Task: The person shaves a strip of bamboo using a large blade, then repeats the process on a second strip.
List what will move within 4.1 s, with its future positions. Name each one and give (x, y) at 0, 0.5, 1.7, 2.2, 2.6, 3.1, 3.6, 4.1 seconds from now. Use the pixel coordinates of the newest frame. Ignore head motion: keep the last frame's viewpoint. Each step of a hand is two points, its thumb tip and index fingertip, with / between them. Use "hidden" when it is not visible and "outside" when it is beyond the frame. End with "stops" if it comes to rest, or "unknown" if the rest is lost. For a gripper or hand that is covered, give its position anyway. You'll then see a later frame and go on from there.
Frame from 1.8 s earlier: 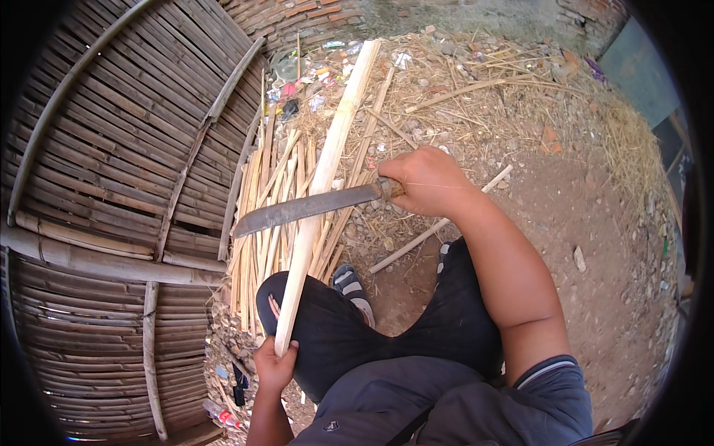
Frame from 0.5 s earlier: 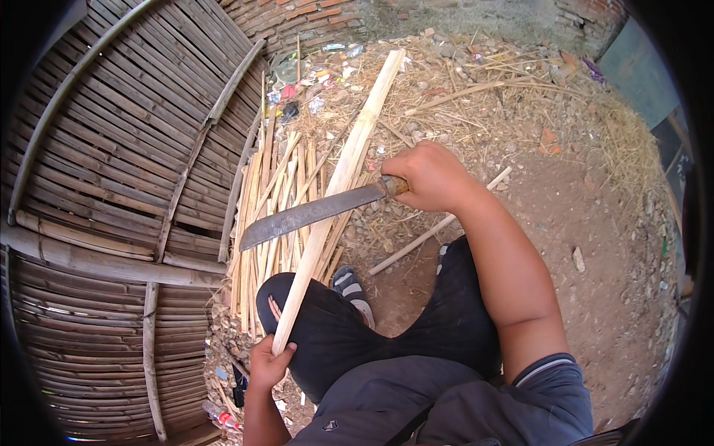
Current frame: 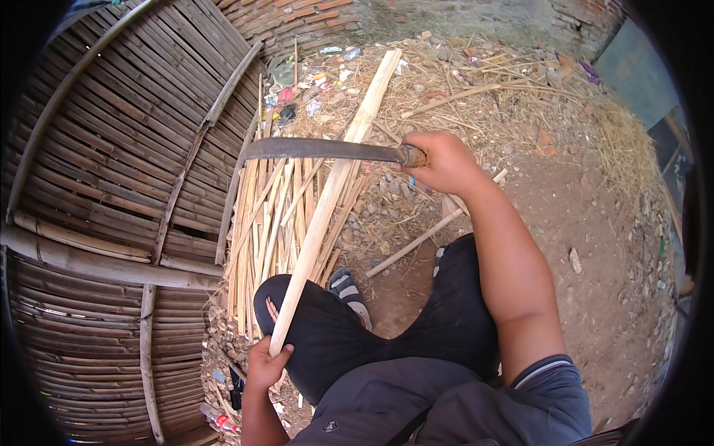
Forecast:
machete with wooden handle: (344, 151) (392, 91) (353, 120) (346, 137) (341, 154) (337, 164) (354, 133) (394, 75)
long pale bamboo strip: (332, 190) (332, 187) (326, 186) (316, 185) (308, 186) (308, 188) (326, 187) (333, 188)
right hand: (401, 171)/(406, 153) (417, 139)/(430, 125) (400, 171)/(406, 157) (393, 185)/(405, 175) (394, 196)/(404, 182) (390, 198)/(399, 183) (399, 178)/(402, 162) (422, 136)/(433, 114)

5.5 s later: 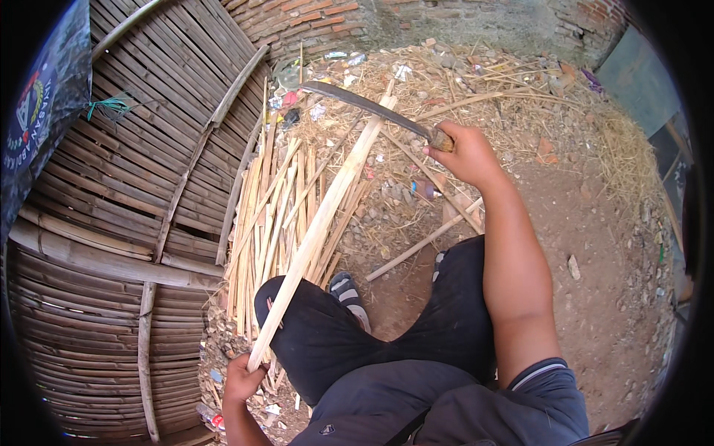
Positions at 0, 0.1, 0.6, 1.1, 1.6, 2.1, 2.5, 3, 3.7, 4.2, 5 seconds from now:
machete with wooden handle: (383, 111) (367, 136) (350, 170) (341, 179) (384, 76) (384, 93) (426, 89) (478, 74) (370, 149) (371, 146) (354, 164)
long pale bamboo strip: (326, 214) (327, 215) (323, 215) (315, 206) (310, 202) (342, 205) (348, 208) (292, 208) (320, 221) (319, 221) (318, 216)
left hand: (267, 368)/(265, 363) (267, 367)/(266, 363) (269, 363)/(266, 362) (273, 363)/(269, 362) (274, 360)/(270, 360) (281, 356)/(276, 357) (281, 356)/(275, 358) (265, 353)/(261, 357) (244, 354)/(238, 353) (238, 355)/(234, 355) (247, 351)/(241, 353)
right hand: (427, 154)/(435, 132) (420, 163)/(425, 140) (407, 186)/(413, 168) (403, 184)/(402, 165) (389, 161)/(397, 157) (379, 174)/(385, 172) (396, 150)/(408, 159) (447, 111)/(454, 120) (416, 176)/(425, 160) (422, 172)/(432, 160) (413, 173)/(422, 163)

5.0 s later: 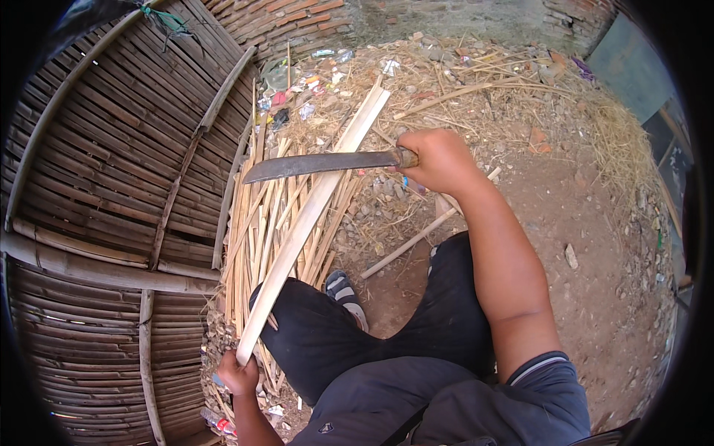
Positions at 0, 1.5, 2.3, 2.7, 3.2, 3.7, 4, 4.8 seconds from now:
machete with wooden handle: (340, 162) (354, 128) (351, 141) (359, 133) (363, 139) (368, 136) (332, 184) (369, 113)
long pale bamboo strip: (309, 215) (308, 212) (316, 215) (306, 224) (302, 233) (301, 234) (305, 226) (299, 221)
left hand: (245, 353)/(240, 356) (241, 356)/(238, 358) (243, 353)/(239, 356) (232, 356)/(227, 357) (216, 351)/(212, 359) (215, 353)/(213, 361) (223, 356)/(218, 360) (228, 355)/(223, 358)
right hand: (400, 169)/(409, 158) (410, 155)/(418, 146) (411, 159)/(420, 147) (422, 155)/(424, 144) (416, 165)/(422, 151) (419, 164)/(425, 151) (397, 182)/(401, 169) (417, 150)/(427, 138)

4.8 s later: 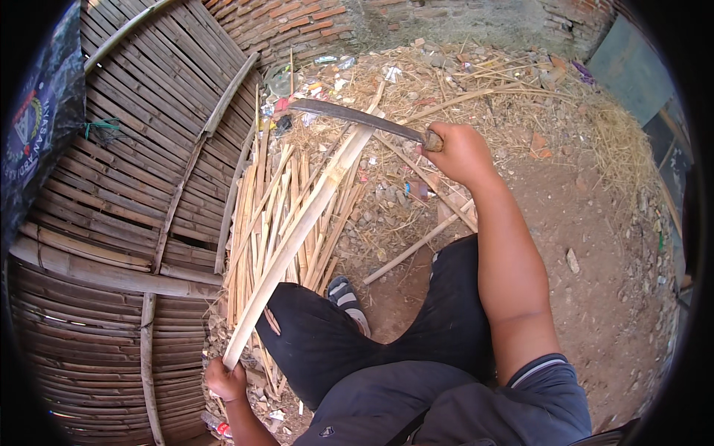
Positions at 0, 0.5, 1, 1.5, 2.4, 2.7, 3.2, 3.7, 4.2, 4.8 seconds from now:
machete with wooden handle: (370, 120) (371, 121) (362, 130) (316, 222) (343, 181) (319, 232) (324, 225) (316, 198) (316, 201) (325, 164)
long pale bamboo strip: (301, 227) (304, 231) (319, 228) (321, 207) (319, 219) (320, 218) (322, 220) (312, 186) (317, 191) (310, 185)
left hand: (230, 360)/(225, 362) (224, 358)/(221, 363) (232, 358)/(227, 357) (241, 340)/(236, 340) (234, 338)/(229, 340) (233, 336)/(226, 334) (235, 335)/(229, 335) (274, 333)/(266, 339) (299, 339)/(293, 335) (295, 338)/(292, 336)
right hand: (418, 157)/(428, 145) (422, 154)/(433, 142) (415, 158)/(426, 147) (384, 207)/(379, 198) (402, 194)/(405, 184) (380, 225)/(386, 210) (382, 226)/(387, 209) (382, 205)/(385, 192) (377, 210)/(379, 196) (380, 189)/(391, 176)

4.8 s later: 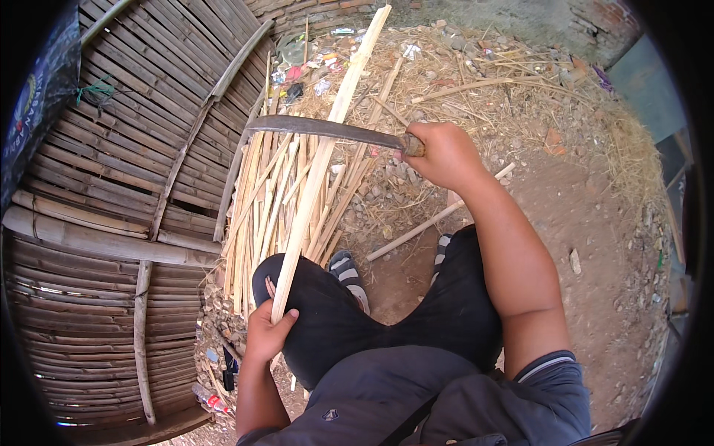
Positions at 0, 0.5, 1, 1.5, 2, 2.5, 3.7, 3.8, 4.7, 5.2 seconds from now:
machete with wooden handle: (344, 132) (336, 166) (321, 247) (323, 218) (341, 147) (343, 138) (315, 241) (327, 179) (315, 204) (296, 249)
long pale bamboo strip: (324, 153) (341, 157) (340, 165) (342, 163) (337, 157) (332, 157) (333, 162) (333, 162) (320, 160) (303, 151)
right hand: (399, 163)/(412, 151) (399, 177)/(407, 163) (384, 214)/(383, 202) (389, 204)/(389, 191) (406, 170)/(410, 156) (406, 166)/(412, 156) (381, 215)/(380, 202) (390, 186)/(393, 172) (372, 219)/(377, 198) (363, 230)/(364, 213)

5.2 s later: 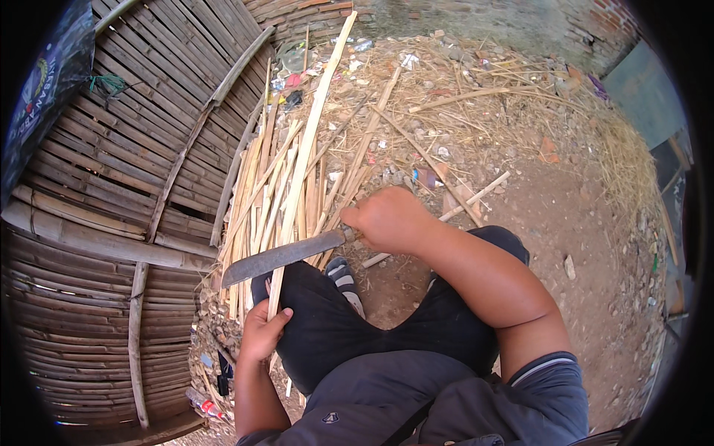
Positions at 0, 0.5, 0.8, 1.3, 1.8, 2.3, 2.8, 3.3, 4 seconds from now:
machete with wooden handle: (296, 252) (297, 269) (320, 158) (309, 200) (302, 262) (305, 240) (328, 166) (326, 168) (330, 157)
long pale bamboo strip: (303, 156) (317, 162) (311, 159) (316, 164) (319, 162) (313, 158) (320, 159) (321, 163) (314, 161)
right hand: (362, 234)/(363, 217) (363, 245)/(359, 230) (377, 189)/(384, 172) (371, 206)/(376, 190) (373, 237)/(367, 223) (374, 226)/(371, 214) (389, 190)/(390, 174) (385, 192)/(383, 178) (380, 183)/(391, 171)

